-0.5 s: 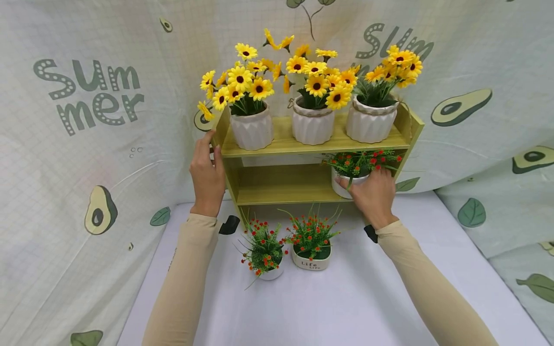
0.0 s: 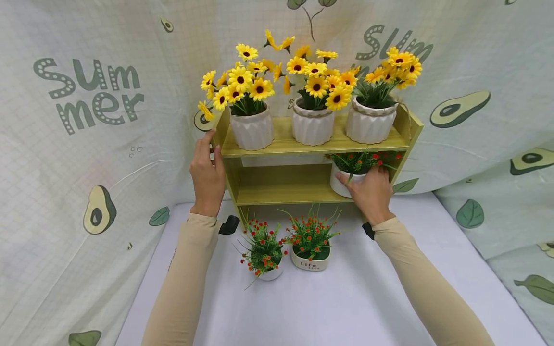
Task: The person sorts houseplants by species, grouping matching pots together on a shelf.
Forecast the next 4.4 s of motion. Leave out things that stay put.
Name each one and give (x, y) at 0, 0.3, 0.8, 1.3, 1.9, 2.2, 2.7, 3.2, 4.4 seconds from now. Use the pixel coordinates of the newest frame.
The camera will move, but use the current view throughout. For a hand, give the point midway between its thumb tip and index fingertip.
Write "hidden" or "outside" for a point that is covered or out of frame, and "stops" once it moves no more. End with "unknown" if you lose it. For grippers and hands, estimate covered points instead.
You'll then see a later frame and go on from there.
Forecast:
cream 'Life' pot with red flowers: (311, 246) (311, 246) (311, 246) (311, 246) (311, 246) (310, 246) (314, 249) (329, 234) (309, 183)
right hand: (357, 176) (360, 176) (354, 218) (340, 254) (324, 255) (323, 255) (325, 258) (340, 244) (317, 190)

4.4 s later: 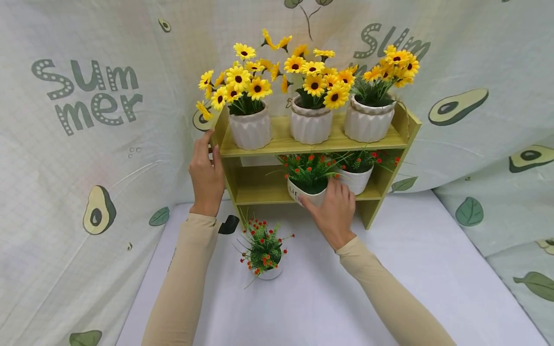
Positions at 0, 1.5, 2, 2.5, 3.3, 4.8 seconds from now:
small white pot with red flowers: (265, 255) (265, 255) (265, 255) (264, 253) (274, 247) (255, 182)
right hand: (316, 189) (303, 238) (283, 266) (269, 263) (277, 256) (262, 190)

